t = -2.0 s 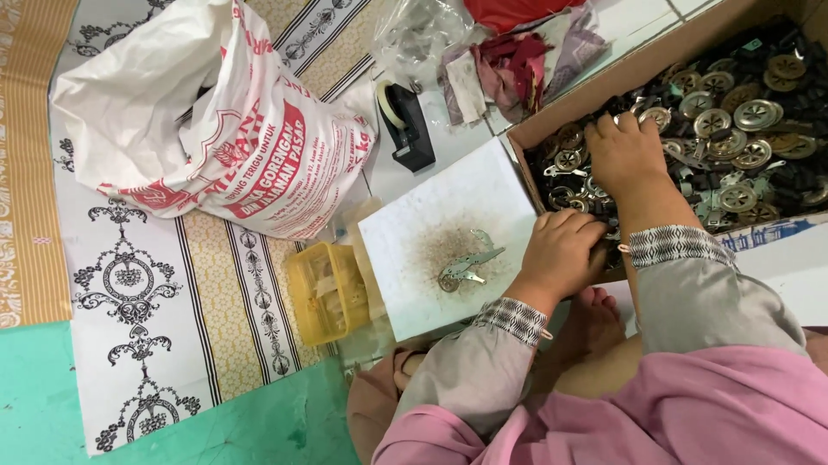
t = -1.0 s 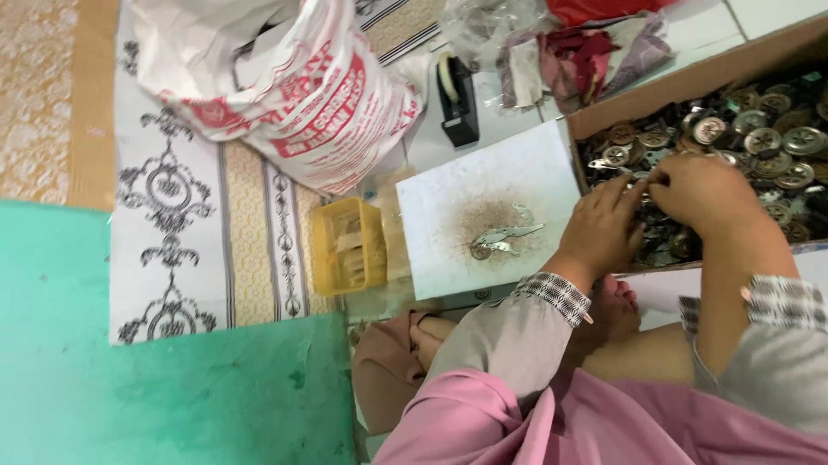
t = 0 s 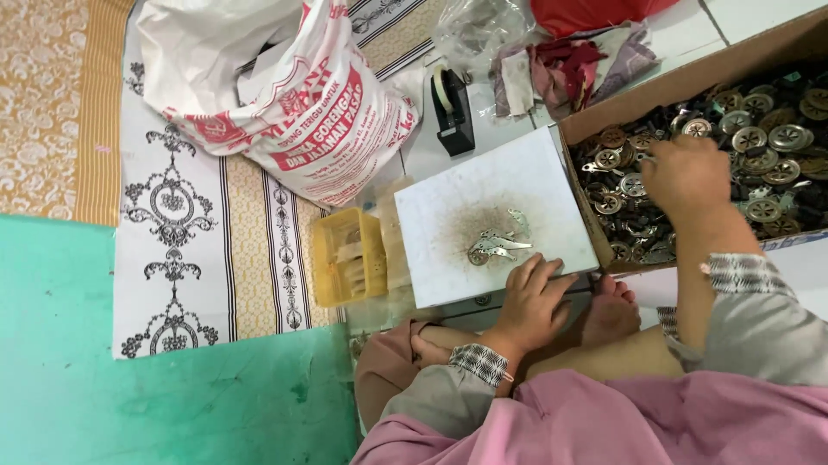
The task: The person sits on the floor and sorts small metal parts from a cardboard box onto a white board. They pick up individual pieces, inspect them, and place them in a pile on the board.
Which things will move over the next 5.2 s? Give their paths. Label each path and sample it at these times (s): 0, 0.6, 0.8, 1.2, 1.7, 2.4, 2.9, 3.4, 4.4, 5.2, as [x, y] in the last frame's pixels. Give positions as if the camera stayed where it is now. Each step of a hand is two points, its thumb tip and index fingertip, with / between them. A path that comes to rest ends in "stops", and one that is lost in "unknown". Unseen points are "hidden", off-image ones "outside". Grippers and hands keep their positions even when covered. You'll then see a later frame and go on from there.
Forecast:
small flat silver metal lever: hidden hidden hidden [545, 177] [525, 214] [525, 214] hidden hidden hidden hidden
left hand: [566, 306]/[573, 276] [645, 240]/[636, 228] [645, 235]/[625, 241] [638, 231]/[623, 239] [631, 233]/[619, 239] [624, 244]/[618, 208] [618, 289]/[619, 271] [616, 308]/[630, 292] stops
right hand: [645, 160]/[654, 158] [664, 170]/[663, 155] [666, 171]/[661, 158] [568, 173]/[558, 177] [540, 200]/[533, 191] [673, 191]/[663, 176] [643, 211]/[628, 189] [635, 206]/[640, 182] [639, 191]/[646, 178] [636, 190]/[644, 176]

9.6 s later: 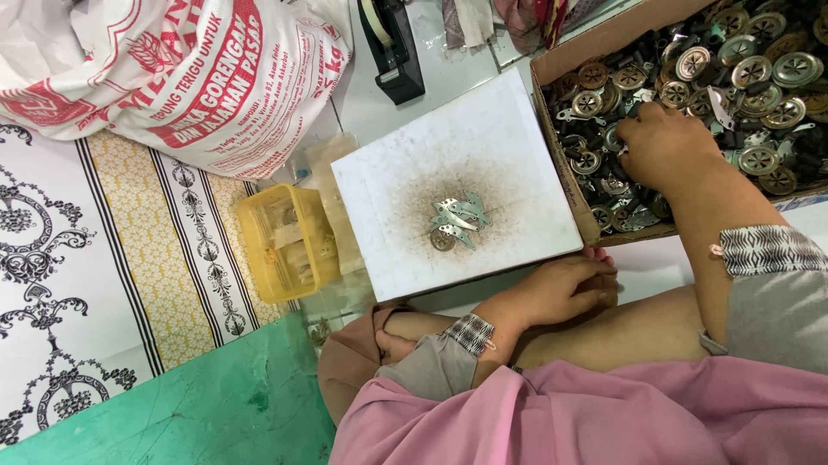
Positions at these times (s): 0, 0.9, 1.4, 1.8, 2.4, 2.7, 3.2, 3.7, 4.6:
left hand: [610, 297]/[618, 283] [616, 172]/[610, 162] [611, 174]/[603, 170] [608, 159]/[611, 162] [613, 211]/[612, 196] [600, 197]/[609, 152] [449, 242]/[450, 234] [639, 201]/[642, 180] [576, 165]/[582, 141]
right hand: [625, 160]/[624, 135] [706, 112]/[690, 98] [644, 146]/[632, 134] [654, 133]/[649, 127] [651, 150]/[647, 137] [639, 169]/[626, 158] [479, 246]/[468, 229] [757, 117]/[743, 102] [602, 176]/[582, 159]

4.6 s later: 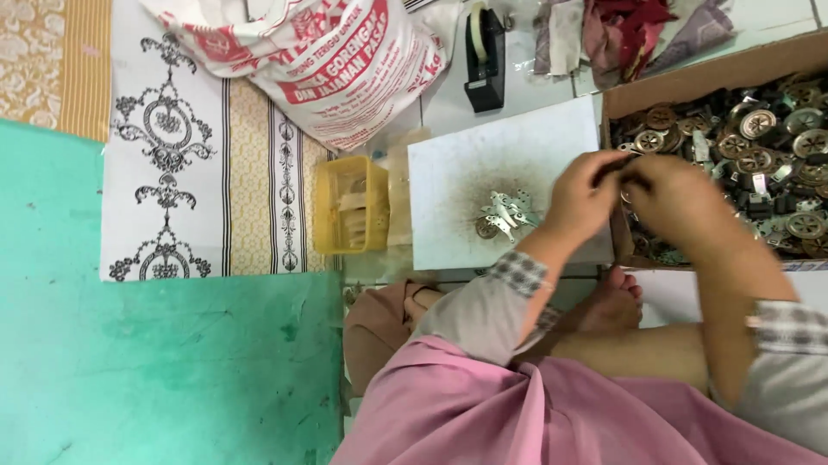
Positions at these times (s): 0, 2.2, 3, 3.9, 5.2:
left hand: [616, 174]/[626, 154] [801, 275]/[819, 274] [675, 208]/[667, 211] [649, 183]/[658, 146] [478, 224]/[474, 192]
right hand: [638, 189]/[623, 172] [792, 155]/[780, 152] [790, 153]/[773, 144] [660, 158]/[666, 135] [523, 212]/[521, 200]

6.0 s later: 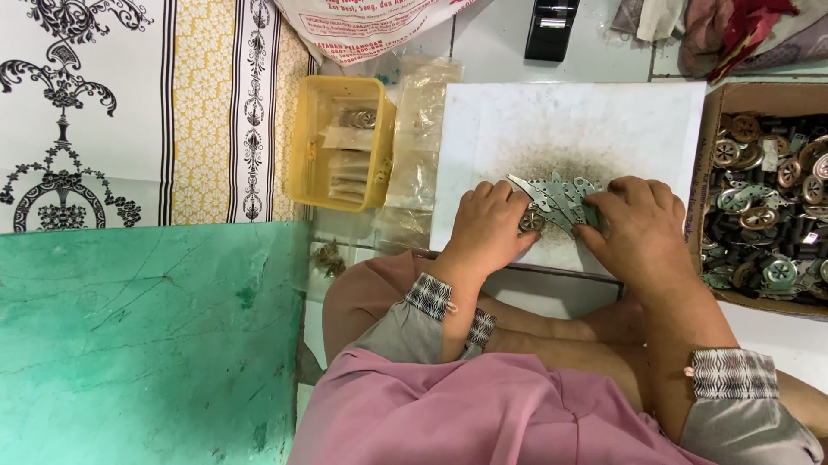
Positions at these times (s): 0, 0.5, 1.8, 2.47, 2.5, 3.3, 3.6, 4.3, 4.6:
left hand: [535, 234]/[524, 202] [530, 241]/[518, 216] [526, 264]/[526, 255] [557, 339]/[549, 322] [549, 335]/[542, 319] [549, 236]/[559, 206] [545, 233]/[551, 207] [545, 227]/[550, 205] [543, 225]/[547, 204]
right hand: [579, 234]/[589, 199] [580, 231]/[591, 197] [569, 251]/[570, 226] [704, 320]/[677, 308] [735, 327]/[702, 290] [587, 236]/[609, 228] [594, 230]/[604, 234] [595, 211]/[613, 192] [609, 205]/[622, 191]

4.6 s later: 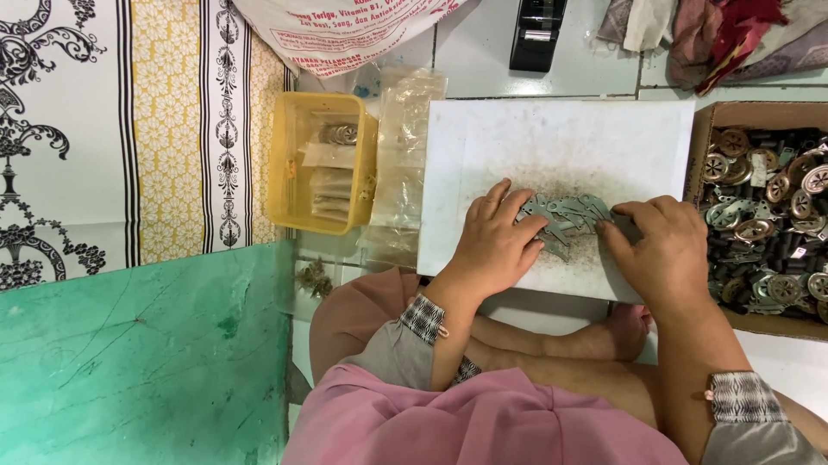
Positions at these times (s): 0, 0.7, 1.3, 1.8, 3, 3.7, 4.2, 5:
left hand: [539, 244]/[543, 223] [543, 243]/[549, 221] [532, 230]/[542, 211] [505, 206]/[521, 188] [748, 253]/[766, 237] [720, 253]/[722, 249] [640, 262]/[675, 236] [386, 233]/[390, 226]
right hand: [607, 222]/[620, 208] [613, 212]/[618, 210] [581, 229]/[619, 209] [581, 223]/[619, 211] [746, 213]/[755, 199] [765, 222]/[760, 213] [671, 262]/[663, 246] [465, 309]/[456, 311]

